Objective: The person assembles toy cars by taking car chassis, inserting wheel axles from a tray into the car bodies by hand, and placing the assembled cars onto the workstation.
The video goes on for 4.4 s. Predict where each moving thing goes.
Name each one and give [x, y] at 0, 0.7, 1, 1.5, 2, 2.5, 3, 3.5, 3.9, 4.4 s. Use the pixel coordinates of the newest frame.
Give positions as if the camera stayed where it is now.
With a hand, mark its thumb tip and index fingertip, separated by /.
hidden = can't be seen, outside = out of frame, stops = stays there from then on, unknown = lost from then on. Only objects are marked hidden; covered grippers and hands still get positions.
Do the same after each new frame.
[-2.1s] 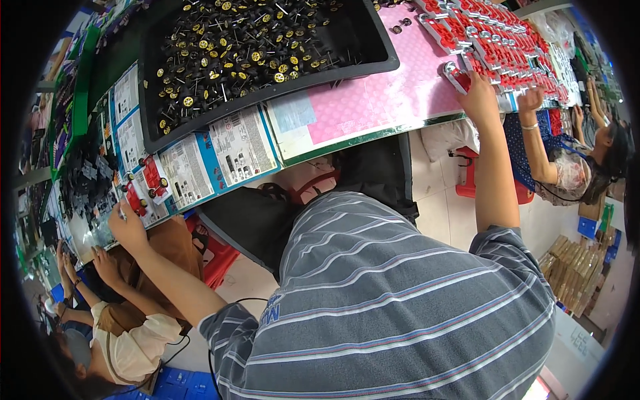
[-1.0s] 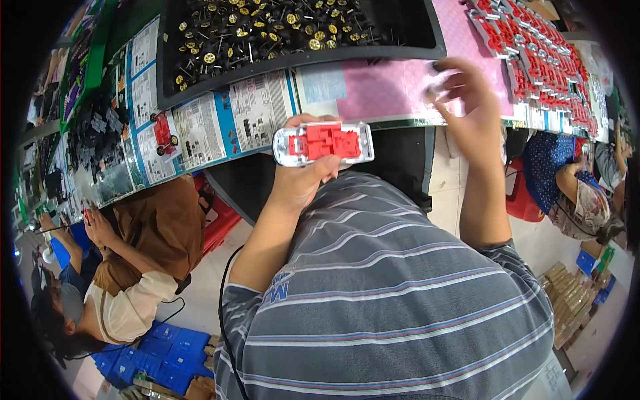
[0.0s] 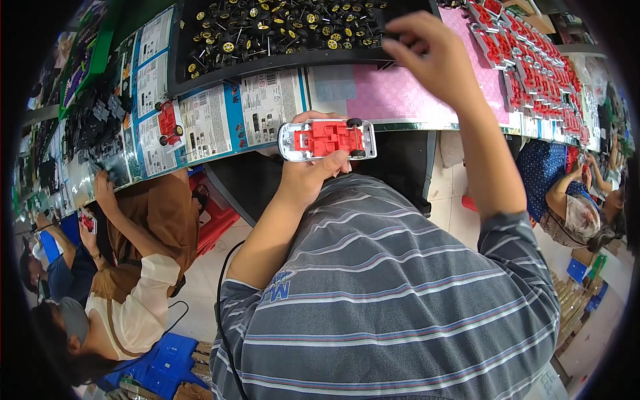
red and silver toy car body: [327, 139] [325, 134] [342, 136] [332, 145] [322, 149] [319, 158] stops
axle with black wheels: [355, 138] [354, 132] [373, 134] [365, 140] [357, 146] [353, 153] stops
axle with black wheels: [383, 28] [388, 37] [332, 130] [316, 145] [371, 143] [367, 151] [366, 151] stops
left hand: [345, 154]/[326, 119] [346, 148]/[326, 115] [368, 157]/[350, 117] [357, 166]/[342, 128] [346, 169]/[323, 127] [349, 182]/[318, 132] stops
right hand: [386, 53]/[389, 31] [392, 55]/[391, 42] [346, 152]/[345, 120] [328, 165]/[315, 126] [378, 165]/[373, 121] [375, 175]/[368, 132] [373, 177]/[366, 133] [372, 178]/[364, 134] [374, 178]/[365, 134] [361, 181]/[357, 127]

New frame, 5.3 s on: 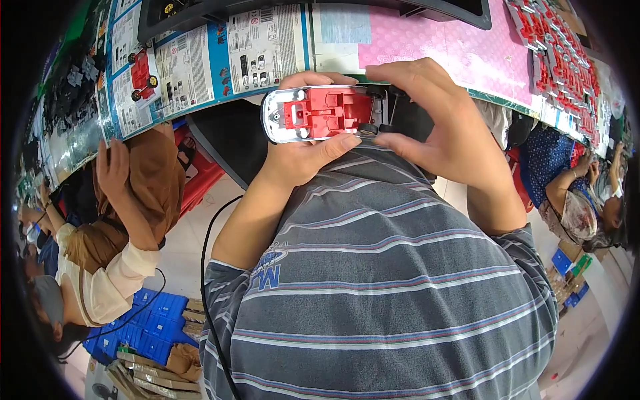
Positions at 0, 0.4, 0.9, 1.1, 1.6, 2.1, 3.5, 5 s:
red and silver toy car body: [324, 113] [319, 107] [319, 109] [323, 109] [323, 103] [333, 107] [145, 93] [102, 95]
red and silver toy car body: hidden hidden hidden hidden [520, 74] [520, 74] [517, 63] [286, 84]
axle with black wheels: [371, 111] [364, 104] [362, 107] [366, 107] [376, 83] [304, 111] [123, 100] [95, 114]
axle with black wheels: [393, 109] [391, 110] [389, 114] [392, 112] [403, 92] hidden [157, 90] [107, 80]
left hand: [360, 143]/[329, 82] [356, 137]/[323, 77] [355, 137]/[325, 78] [357, 140]/[329, 77] [359, 134]/[334, 76] [363, 137]/[349, 88] [133, 100]/[141, 87] [311, 82]/[319, 63]
right hand: [392, 135]/[378, 75] [387, 131]/[375, 78] [381, 131]/[368, 77] [385, 135]/[372, 81] [386, 119]/[384, 59] [336, 135]/[320, 80] [519, 80]/[528, 62] outside

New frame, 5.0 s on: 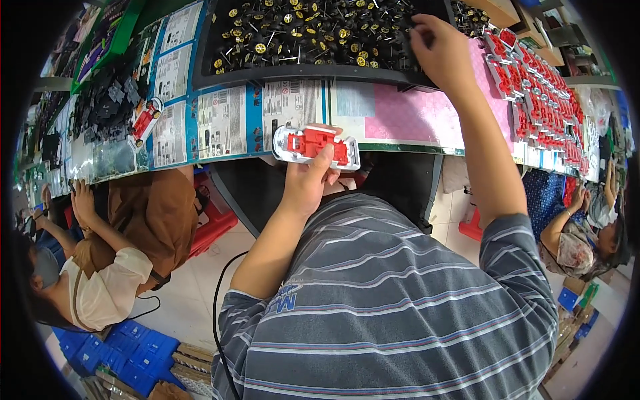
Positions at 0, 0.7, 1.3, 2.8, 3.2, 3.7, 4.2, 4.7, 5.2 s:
red and silver toy car body: [316, 148] [326, 142] [352, 163] [355, 188] [350, 178] [343, 174] [355, 183] [288, 164] [170, 121]
axle with black wheels: hidden [390, 57] [378, 162] [334, 182] [324, 171] [316, 170] [331, 174] [260, 152] [158, 109]
axle with black wheels: hidden hidden hidden hidden hidden [490, 34] [376, 189] [307, 174] [176, 132]
left hand: [329, 147]/[334, 132] [332, 139]/[339, 129] [357, 166]/[355, 134] [367, 195]/[368, 177] [352, 185]/[352, 163] [344, 179]/[343, 159] [360, 185]/[364, 161] [270, 159]/[274, 137] [154, 112]/[164, 112]
right hand: [411, 38]/[413, 22] [389, 65]/[396, 61] [380, 177]/[385, 156] [384, 188]/[385, 163] [469, 57]/[479, 53] [491, 39]/[494, 38] [385, 178]/[385, 168] [484, 121]/[490, 113] [519, 121]/[526, 112]

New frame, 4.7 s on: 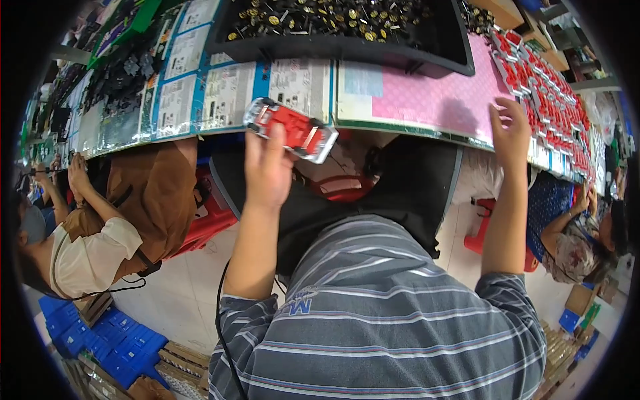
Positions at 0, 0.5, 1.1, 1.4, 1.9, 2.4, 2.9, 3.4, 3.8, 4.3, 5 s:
red and silver toy car body: [290, 129] [179, 97] [170, 90] [170, 90] [170, 90] hidden hidden hidden hidden hidden hidden
red and silver toy car body: hidden [528, 109] [444, 117] [330, 137] [321, 151] [333, 151] [334, 147] [334, 146] [336, 151] [335, 158] [337, 158]
axle with black wheels: [263, 117] [169, 85] [171, 75] [171, 75] [171, 75] hidden hidden hidden hidden hidden hidden
axle with black wheels: [309, 138] [182, 107] [172, 98] [172, 98] hidden hidden hidden hidden hidden hidden hidden
axle with black wheels: hidden hidden hidden hidden hidden hidden [427, 20] [377, 135] [369, 149] [367, 157] [369, 160]
left hand: [273, 128]/[279, 109] [165, 88]/[174, 90] [345, 149]/[345, 115] [348, 139]/[354, 126] [336, 152]/[341, 138] [350, 152]/[353, 139] [349, 149]/[353, 135] [350, 150]/[352, 130] [353, 157]/[354, 135] [356, 165]/[350, 136] [358, 166]/[352, 139]
right hand: [491, 109]/[497, 102] [526, 119]/[532, 109] [465, 147]/[472, 141] [404, 40]/[400, 26] [402, 24]/[410, 25] [417, 27]/[426, 19] [426, 28]/[434, 9] [380, 153]/[386, 110] [368, 174]/[370, 133] [369, 186]/[370, 137] [369, 184]/[371, 142]

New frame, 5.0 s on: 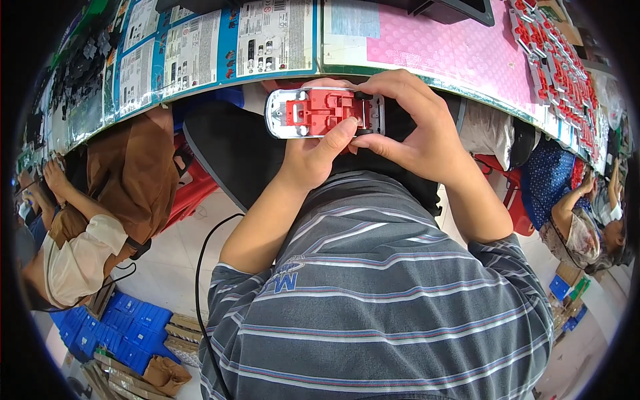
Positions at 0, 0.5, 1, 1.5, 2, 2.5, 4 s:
red and silver toy car body: [324, 112] [341, 109] [323, 115] [328, 112] [340, 105] [344, 102] [118, 77]
axle with black wheels: [364, 113] [325, 101] [289, 112] [294, 105] [306, 96] [315, 93] hidden
axle with black wheels: hidden hidden hidden outside [505, 31] [377, 110] hidden
left hand: [350, 121]/[342, 88] [367, 131]/[359, 96] [342, 121]/[340, 97] [341, 115]/[339, 92] [356, 109]/[358, 92] [364, 106]/[365, 94] [109, 63]/[97, 75]
right hand: [364, 143]/[366, 91] [327, 134]/[332, 75] [482, 50]/[483, 56] outside [489, 30]/[502, 27] [388, 106]/[395, 93] [541, 95]/[545, 88]

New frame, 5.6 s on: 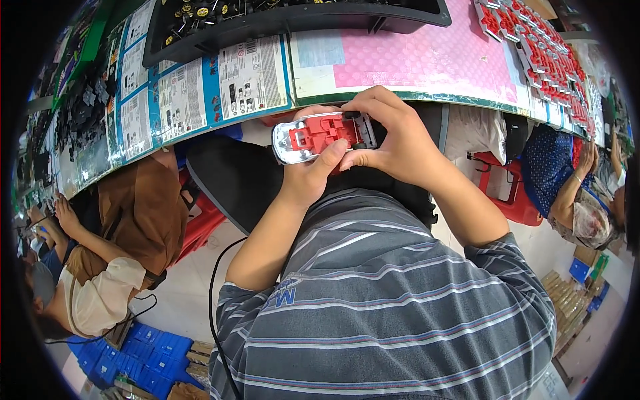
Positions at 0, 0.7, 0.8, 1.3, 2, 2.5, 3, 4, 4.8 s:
red and silver toy car body: [323, 136] [312, 140] [319, 137] [305, 142] [317, 146] [311, 152] [314, 151] [330, 146] [320, 141]
axle with black wheels: [355, 130] outside outside outside [459, 22] [459, 22] [459, 22] [475, 20] [349, 142]
axle with black wheels: hidden hidden outside [384, 37] [350, 139] [344, 146] [349, 143] [300, 146] [291, 142]
left hand: [341, 144]/[329, 114] [325, 142]/[320, 120] [333, 139]/[329, 118] [320, 143]/[318, 119] [336, 151]/[326, 119] [334, 158]/[323, 126] [337, 155]/[325, 124] [343, 156]/[337, 128] [339, 146]/[329, 118]
right hand: [346, 172]/[349, 112] outside outside [391, 27]/[393, 13] [356, 131]/[355, 120] [352, 171]/[341, 125] [355, 169]/[348, 122] [467, 32]/[471, 30] [361, 159]/[370, 140]

